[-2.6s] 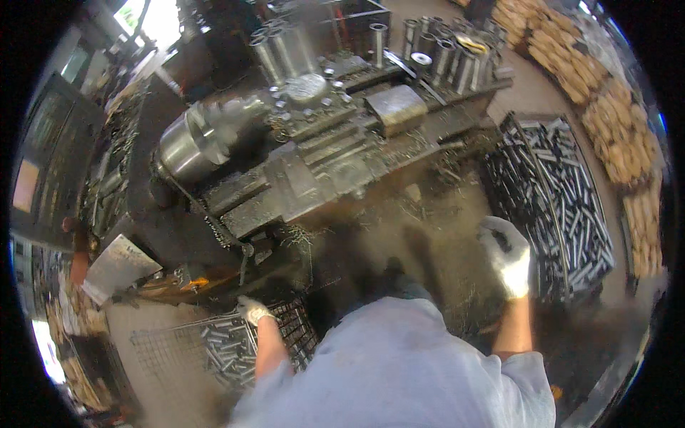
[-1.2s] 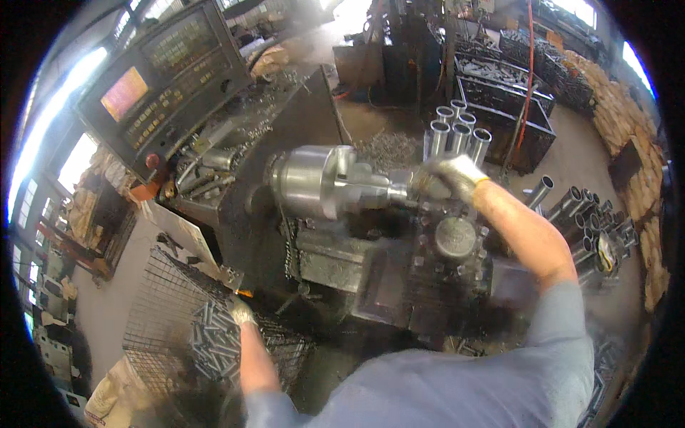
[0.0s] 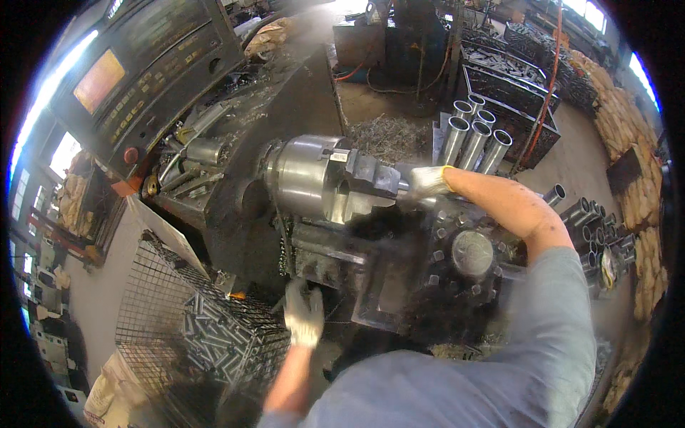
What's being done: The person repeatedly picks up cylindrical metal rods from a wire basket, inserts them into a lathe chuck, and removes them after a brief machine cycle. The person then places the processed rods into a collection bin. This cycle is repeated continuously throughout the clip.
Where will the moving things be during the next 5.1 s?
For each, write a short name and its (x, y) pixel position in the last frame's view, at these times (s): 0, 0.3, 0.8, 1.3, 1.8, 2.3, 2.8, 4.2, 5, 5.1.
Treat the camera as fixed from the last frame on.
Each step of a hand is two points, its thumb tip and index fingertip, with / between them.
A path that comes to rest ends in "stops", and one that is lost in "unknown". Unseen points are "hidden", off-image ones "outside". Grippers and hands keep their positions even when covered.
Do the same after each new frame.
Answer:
steel tube: (405, 187) (449, 184) (372, 307) (396, 329) (446, 328) stops
steel tube: (495, 153) (495, 153) (495, 153) (495, 153) (495, 153) (494, 162) (335, 293) (414, 192) (407, 184) (411, 190)
split metal sleeve half: hidden hidden (372, 313) (343, 309) (333, 297) (320, 277) (327, 284) hidden hidden hidden
split metal sleeve half: hidden hidden (378, 316) (385, 304) (385, 304) (385, 304) (390, 296) hidden hidden hidden
left hand: (318, 288)/(304, 277) (340, 192)/(317, 156) (377, 291)/(385, 286) (330, 279)/(350, 285) (307, 273)/(346, 272) (337, 273)/(328, 245) (340, 267)/(342, 262) (257, 311)/(258, 311) (223, 294)/(232, 297) (225, 292)/(234, 292)
right hand: (406, 206)/(415, 198) (476, 197)/(478, 178) (376, 322)/(371, 325) (390, 352)/(397, 342) (491, 306)/(495, 290) (490, 150)/(505, 148) (379, 301)/(394, 276) (429, 217)/(435, 202) (410, 208)/(412, 191) (415, 203)/(419, 184)

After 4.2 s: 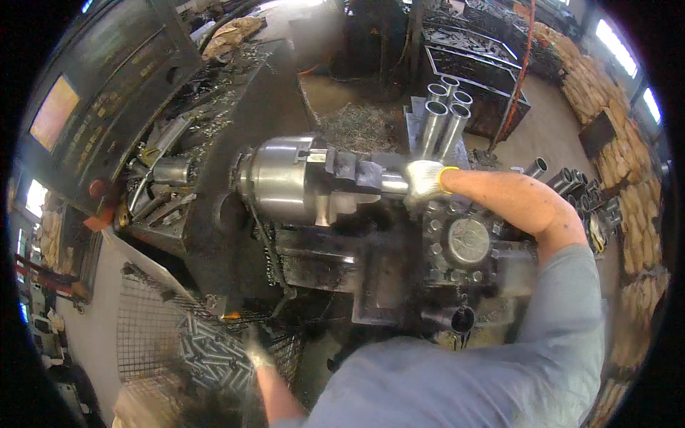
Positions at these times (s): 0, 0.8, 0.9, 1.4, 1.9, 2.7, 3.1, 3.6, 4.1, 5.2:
steel tube: (449, 319) (449, 319) (449, 319) (449, 319) (449, 319) outside outside outside stops
left hand: (251, 326)/(252, 326) (214, 315)/(224, 317) (216, 312)/(225, 311) (144, 213)/(124, 194) (315, 298)/(313, 283) outside outside outside outside unknown
right hand: (412, 206)/(416, 191) (391, 200)/(390, 181) (396, 194)/(397, 174) (523, 259)/(527, 247) (465, 328)/(482, 297) (341, 421)/(331, 412) outside outside unknown

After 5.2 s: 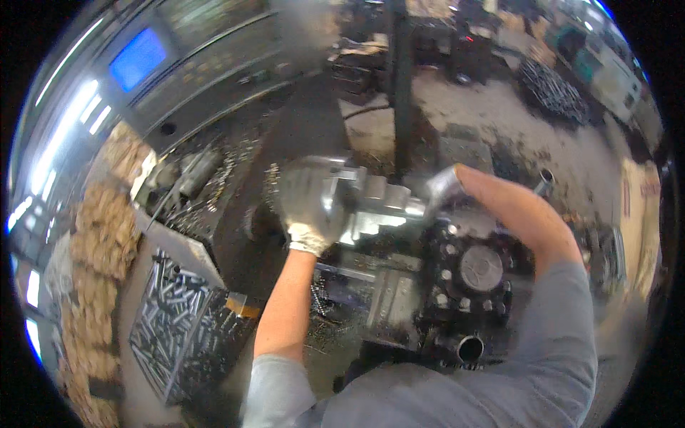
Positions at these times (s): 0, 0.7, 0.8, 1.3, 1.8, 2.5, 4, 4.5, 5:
steel tube: (458, 348) (458, 348) (458, 348) (458, 348) (423, 360) (380, 305) (415, 211) (415, 211) hidden
steel tube: (415, 205) (408, 302) (377, 320) (466, 389) hidden hidden hidden hidden hidden
split metal sleeve half: hidden (399, 298) (368, 313) (367, 333) (353, 350) (376, 309) hidden hidden hidden
split metal sleeve half: hidden (419, 293) (383, 309) (394, 320) (394, 320) (394, 308) hidden hidden hidden
left hand: (339, 206)/(324, 172) (378, 287)/(369, 249) (380, 306)/(385, 288) (364, 311)/(378, 313) (353, 321)/(373, 326) (377, 291)/(394, 282) (240, 287)/(221, 275) (299, 196)/(277, 171) outside
right hand: (424, 224)/(433, 220) (391, 326)/(408, 302) (370, 340)/(376, 332) (457, 419)/(473, 404) (420, 352)/(423, 341) (364, 332)/(387, 303) (483, 266)/(481, 250) (384, 365)/(380, 349) (300, 403)/(300, 399)

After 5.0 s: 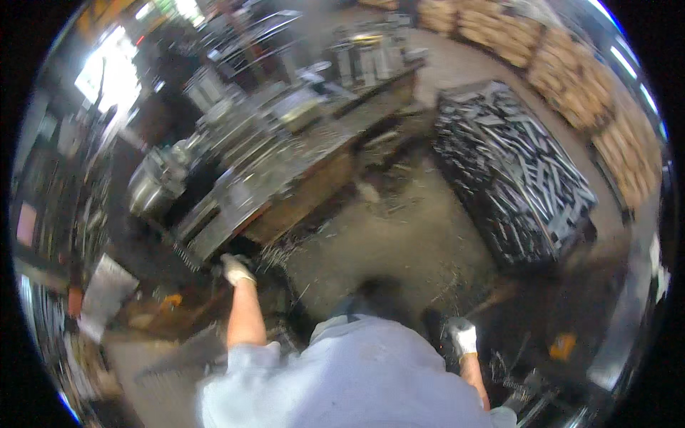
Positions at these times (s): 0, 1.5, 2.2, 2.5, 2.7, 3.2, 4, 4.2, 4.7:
steel tube: hidden hidden (515, 141) (462, 161) (408, 186) (276, 253) (226, 168) (222, 159) (222, 159)
steel tube: hidden hidden hidden hidden hidden (426, 116) (236, 77) stops
left hand: (238, 251)/(237, 255) (488, 179)/(488, 177) (494, 156)/(495, 149) (442, 178)/(437, 171) (397, 211)/(381, 208) (296, 265)/(282, 271) (241, 184)/(229, 180) (185, 179)/(163, 168) (165, 160)/(151, 152)
right hand: (450, 324)/(451, 321) (545, 219)/(546, 221) (528, 235)/(525, 233) (518, 249)/(514, 248) (527, 236)/(527, 236) (441, 123)/(438, 109) (234, 78)/(237, 75) (233, 101)/(242, 96) (193, 120)/(196, 114)

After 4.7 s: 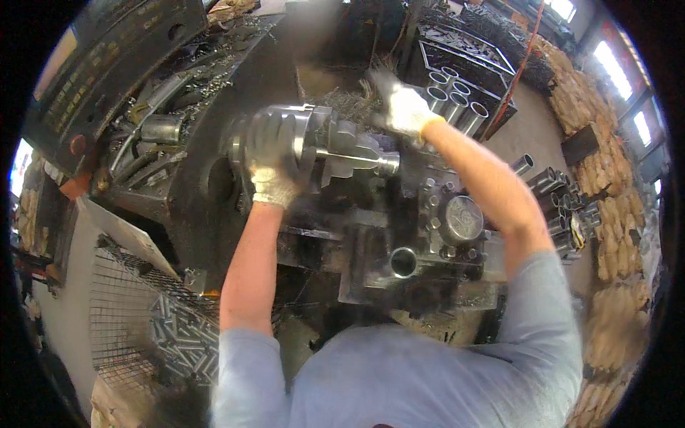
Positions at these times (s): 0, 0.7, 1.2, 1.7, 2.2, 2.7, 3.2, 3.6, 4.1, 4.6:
steel tube: (385, 164) (410, 154) (347, 306) (422, 310) (445, 299) stops
steel tube: (392, 267) (392, 267) (392, 267) (392, 267) (348, 255) (349, 271) (411, 147) (383, 159) (387, 157) (389, 163)
split metal sleeve half: hidden hidden (349, 302) (330, 311) (324, 249) (339, 268) hidden hidden hidden hidden
split metal sleeve half: hidden hidden (361, 294) (360, 282) (354, 285) (355, 263) (413, 146) hidden hidden hidden
left hand: (306, 148)/(294, 118) (310, 146)/(294, 119) (355, 281)/(361, 274) (332, 287)/(335, 277) (335, 246)/(330, 228) (302, 257)/(335, 243) (354, 249)/(350, 234) (213, 297)/(225, 296) (193, 293)/(199, 289) (125, 117)/(104, 90)
right hand: (383, 131)/(392, 124) (444, 168)/(444, 147) (357, 320)/(356, 309) (399, 320)/(402, 305) (368, 317)/(372, 298) (341, 299)/(355, 276) (436, 156)/(425, 128) (400, 186)/(396, 162) (403, 169)/(402, 139) (518, 271)/(523, 262)

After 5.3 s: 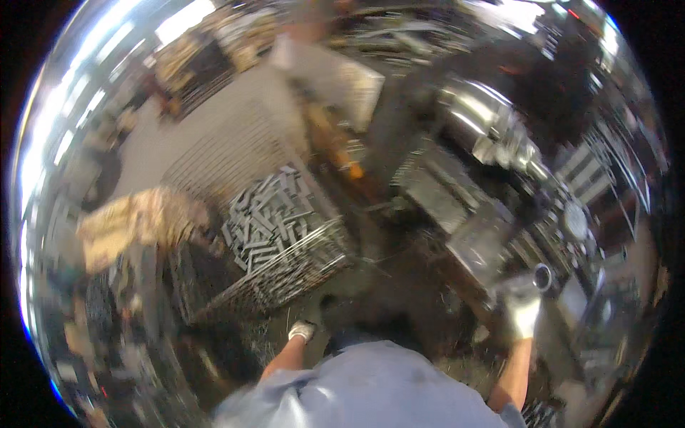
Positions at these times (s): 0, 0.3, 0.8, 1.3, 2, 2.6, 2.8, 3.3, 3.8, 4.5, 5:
steel tube: hidden hidden outside outside outside outside outside outside (198, 422) hidden hidden
steel tube: (524, 285) (331, 306) (160, 388) (162, 399) (162, 399) (162, 399) (162, 399) (162, 399) (162, 399) outside outside
left hand: (317, 327)/(312, 325) (289, 358)/(287, 360) outside outside outside outside outside outside outside/(207, 427) outside outside
right hand: (503, 295)/(507, 288) (354, 307)/(349, 305) (183, 393)/(179, 380) (164, 364)/(163, 367) (139, 412)/(140, 412) (166, 424)/(164, 421) (166, 424)/(166, 421) (145, 427)/(130, 427) (216, 402)/(213, 390) (197, 418)/(186, 423) outside

